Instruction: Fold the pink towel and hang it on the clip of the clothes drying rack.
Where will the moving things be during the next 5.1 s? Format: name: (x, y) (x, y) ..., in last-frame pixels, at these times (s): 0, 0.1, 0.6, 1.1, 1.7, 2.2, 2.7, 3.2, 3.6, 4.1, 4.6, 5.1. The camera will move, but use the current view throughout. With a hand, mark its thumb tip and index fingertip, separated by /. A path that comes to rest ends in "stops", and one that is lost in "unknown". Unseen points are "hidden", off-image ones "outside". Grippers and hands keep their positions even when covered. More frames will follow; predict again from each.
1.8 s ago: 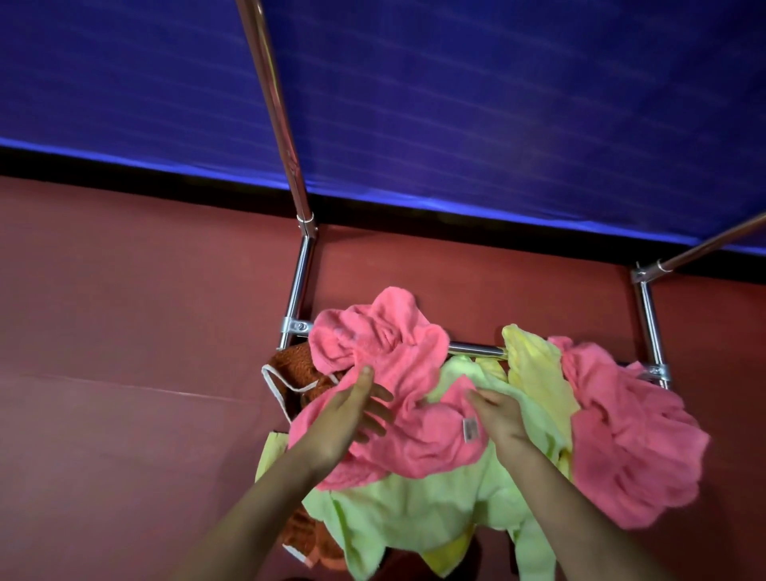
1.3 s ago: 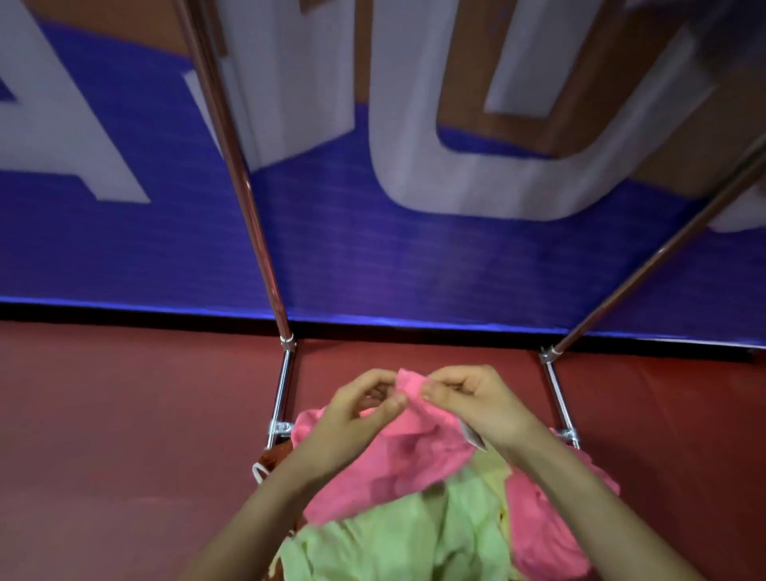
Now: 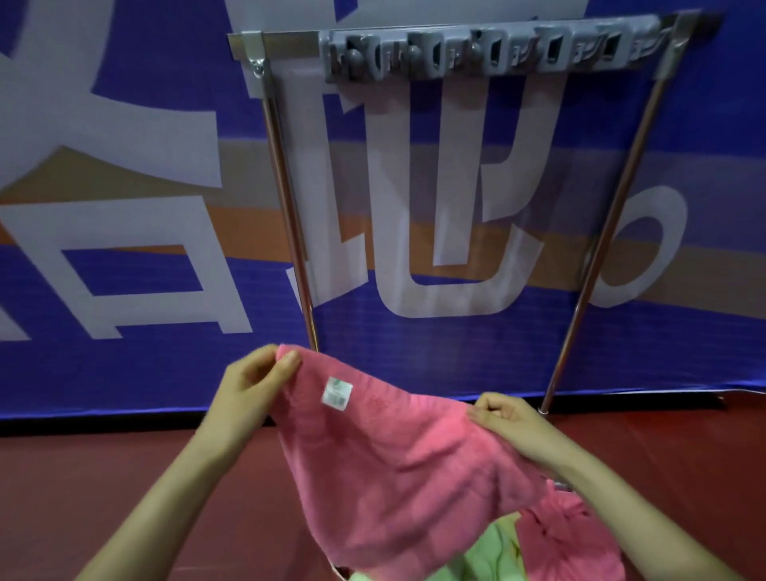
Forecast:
pink towel: (401, 467) (405, 469) (419, 492) (404, 500) (408, 511) (406, 517) (403, 530) (397, 492) (425, 406) (455, 431) (438, 489) (439, 546)
left hand: (296, 346)/(309, 364) (329, 380)/(341, 394) (416, 421)/(411, 434) (397, 415)/(403, 426) (398, 425)/(408, 433) (417, 452)/(418, 419) (395, 436)/(418, 428) (350, 393)/(367, 402) (297, 262)/(326, 269) (327, 261)/(360, 270) (368, 333)/(392, 357) (428, 385)/(441, 376)
right hand: (462, 413)/(480, 425) (451, 399)/(470, 415) (416, 372)/(427, 394) (421, 397)/(411, 377) (447, 401)/(407, 416) (440, 368)/(391, 407) (412, 437)/(401, 429) (460, 442)/(479, 450) (516, 251)/(526, 260) (529, 242)/(548, 243) (471, 329)/(497, 335) (456, 325)/(415, 368)

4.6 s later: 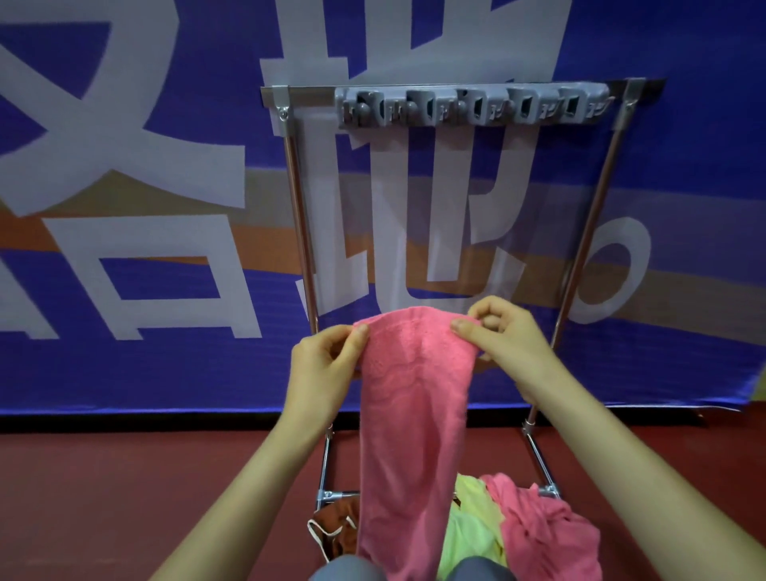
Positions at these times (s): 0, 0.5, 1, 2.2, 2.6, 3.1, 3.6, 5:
pink towel: (413, 431) (411, 466) (403, 456) (388, 460) (379, 447) (420, 457) (390, 443) (436, 414)
left hand: (367, 324)/(384, 342) (411, 364)/(420, 356) (383, 365)/(401, 361) (402, 343)/(398, 359) (322, 351)/(326, 364) (420, 377)/(409, 404) (367, 328)/(358, 360) (456, 282)/(482, 309)
right hand: (445, 324)/(462, 327) (433, 319)/(401, 349) (422, 362)/(416, 358) (401, 428)/(389, 419) (401, 444)/(400, 445) (412, 399)/(404, 402) (449, 438)/(427, 459) (455, 286)/(434, 311)

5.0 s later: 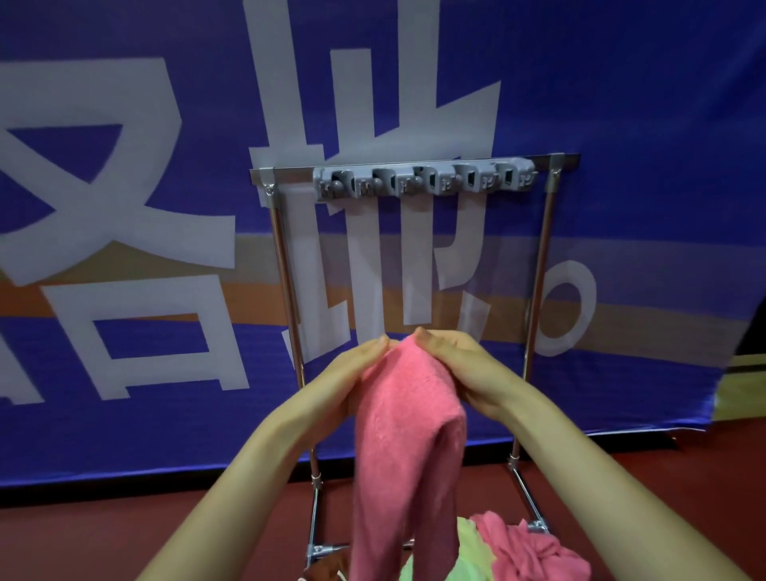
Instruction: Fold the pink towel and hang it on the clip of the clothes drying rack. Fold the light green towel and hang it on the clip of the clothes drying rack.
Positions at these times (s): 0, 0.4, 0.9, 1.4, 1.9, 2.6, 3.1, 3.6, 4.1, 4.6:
pink towel: (407, 443) (408, 413) (327, 254) (310, 210) (315, 233) (337, 285) stops
light green towel: (469, 561) (469, 561) (469, 561) (469, 561) (469, 561) (469, 561) (469, 561) (469, 561) (469, 561) (401, 568)
left hand: (404, 332)/(429, 351) (387, 321)/(410, 317) (327, 237)/(350, 249) (295, 144)/(313, 159) (315, 172)/(319, 180) (346, 454)/(356, 467) (347, 553)/(346, 562) outside outside (374, 562)/(366, 551)
right hand: (408, 333)/(393, 354) (407, 338)/(388, 354) (346, 249)/(337, 269) (321, 166)/(316, 179) (336, 183)/(331, 194) (390, 464)/(385, 474) (411, 544)/(410, 556) outside outside (379, 537)/(367, 548)

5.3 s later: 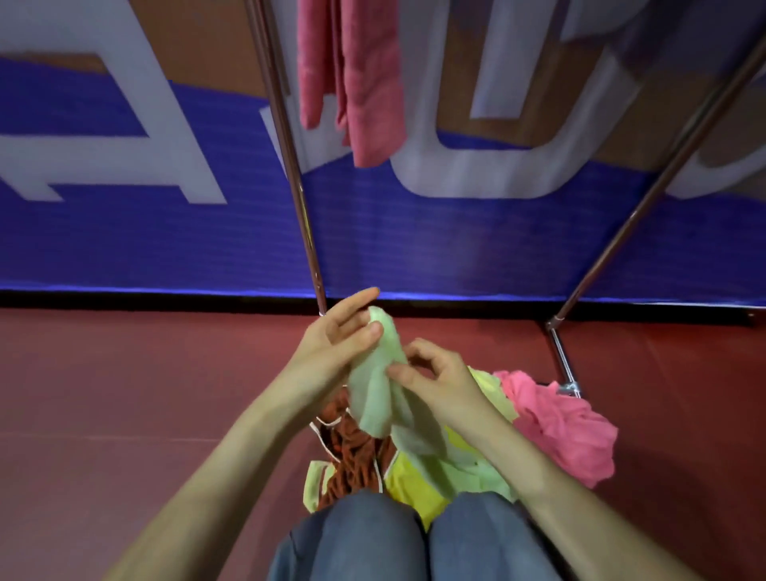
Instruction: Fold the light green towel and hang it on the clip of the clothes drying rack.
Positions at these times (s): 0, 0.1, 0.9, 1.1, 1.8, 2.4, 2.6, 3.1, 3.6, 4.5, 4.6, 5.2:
light green towel: (413, 419) (407, 410) (444, 538) (474, 572) outside outside outside outside outside outside outside (446, 507)
left hand: (386, 332)/(387, 290) (382, 332)/(380, 277) (493, 334)/(483, 335) (529, 383)/(492, 359) unknown
right hand: (380, 370)/(388, 367) (396, 344)/(409, 360) (457, 364)/(416, 356) (449, 459)/(424, 435) unknown

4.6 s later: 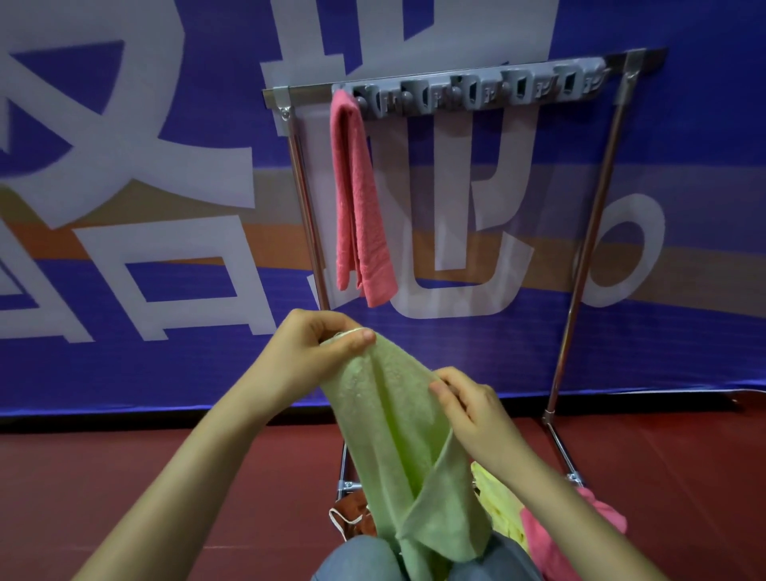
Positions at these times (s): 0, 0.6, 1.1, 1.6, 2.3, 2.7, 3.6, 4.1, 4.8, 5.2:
light green towel: (409, 453) (397, 438) (413, 450) (425, 478) (408, 485) (415, 490) (414, 488) (419, 482) (424, 481) (422, 471)
left hand: (375, 330)/(376, 349) (297, 310)/(296, 327) (280, 336)/(284, 353) (400, 363)/(408, 386) (398, 400)/(406, 392) (391, 405)/(409, 400) (373, 391)/(395, 396) (382, 395)/(391, 410) (375, 397)/(383, 399) (373, 362)/(357, 372)
right hand: (428, 381)/(427, 401) (482, 399)/(486, 412) (517, 387)/(519, 396) (419, 367)/(428, 389) (441, 350)/(386, 395) (401, 419)/(400, 408) (417, 450)/(437, 453) (475, 391)/(492, 397) (475, 402)/(468, 402) (479, 375)/(490, 378)

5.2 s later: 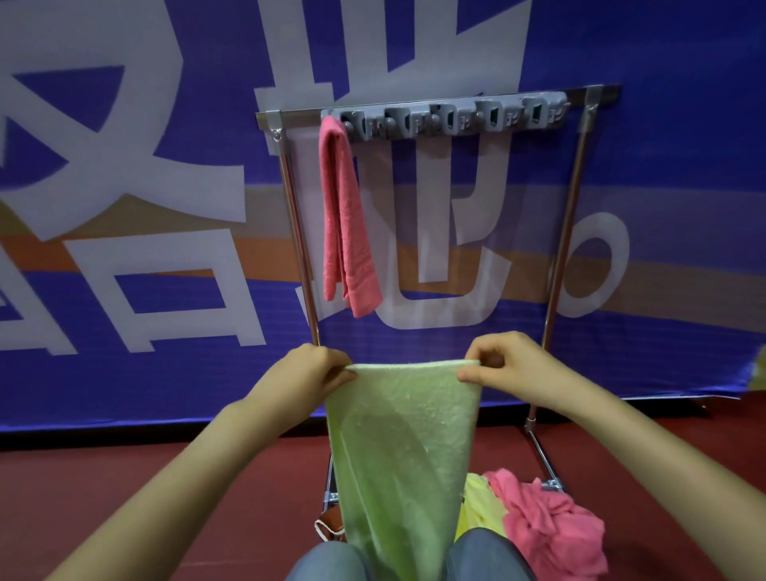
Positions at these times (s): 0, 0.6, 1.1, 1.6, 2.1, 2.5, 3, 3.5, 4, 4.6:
light green towel: (402, 465) (409, 456) (412, 457) (415, 472) (401, 475) (411, 488) (418, 474) (402, 465) (403, 442) (345, 394)
left hand: (358, 365)/(343, 375) (350, 358)/(348, 361) (351, 355)/(357, 356) (399, 368)/(403, 372) (401, 381)/(405, 377) (393, 396)/(411, 391) (405, 377)/(410, 374) (417, 353)/(413, 348) (404, 308)/(400, 325) (309, 242)/(298, 261)
right hand: (454, 375)/(463, 379) (449, 356)/(453, 359) (465, 349)/(464, 352) (416, 373)/(415, 374) (415, 360)/(393, 382) (414, 408)/(403, 372) (422, 378)/(423, 372) (412, 369)/(406, 372) (411, 413)/(400, 396) (397, 455)/(390, 451)

